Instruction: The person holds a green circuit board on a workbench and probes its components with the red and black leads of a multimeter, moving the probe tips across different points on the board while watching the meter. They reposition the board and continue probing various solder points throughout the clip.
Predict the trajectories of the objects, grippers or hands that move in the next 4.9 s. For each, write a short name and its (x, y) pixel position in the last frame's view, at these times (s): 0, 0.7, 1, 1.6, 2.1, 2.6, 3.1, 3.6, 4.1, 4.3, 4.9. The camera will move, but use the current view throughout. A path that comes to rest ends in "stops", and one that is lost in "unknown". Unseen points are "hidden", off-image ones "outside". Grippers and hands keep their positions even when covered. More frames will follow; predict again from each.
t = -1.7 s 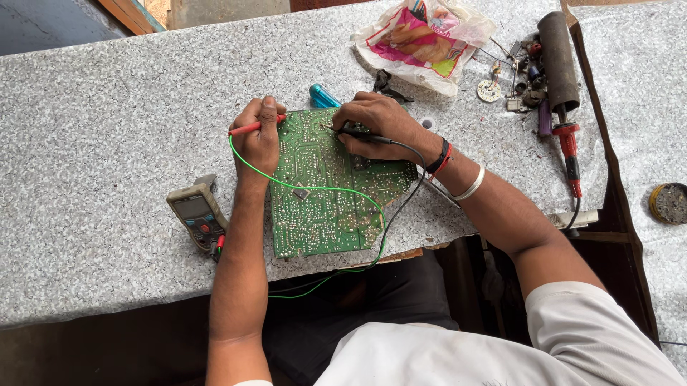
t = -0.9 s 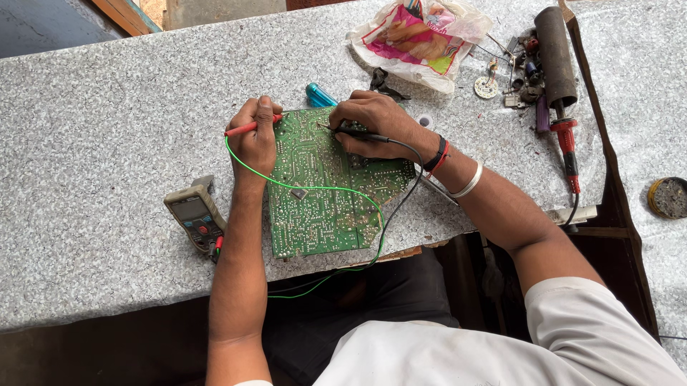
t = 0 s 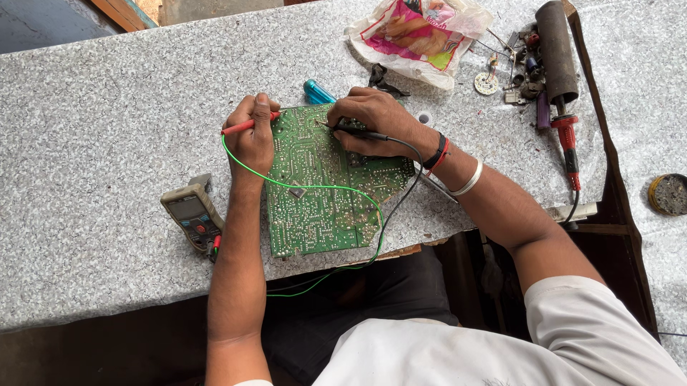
red multimeter probe: (251, 123) (254, 126) (255, 127) (254, 127) (253, 128) (253, 128) (251, 129) (247, 130) (242, 133) stops

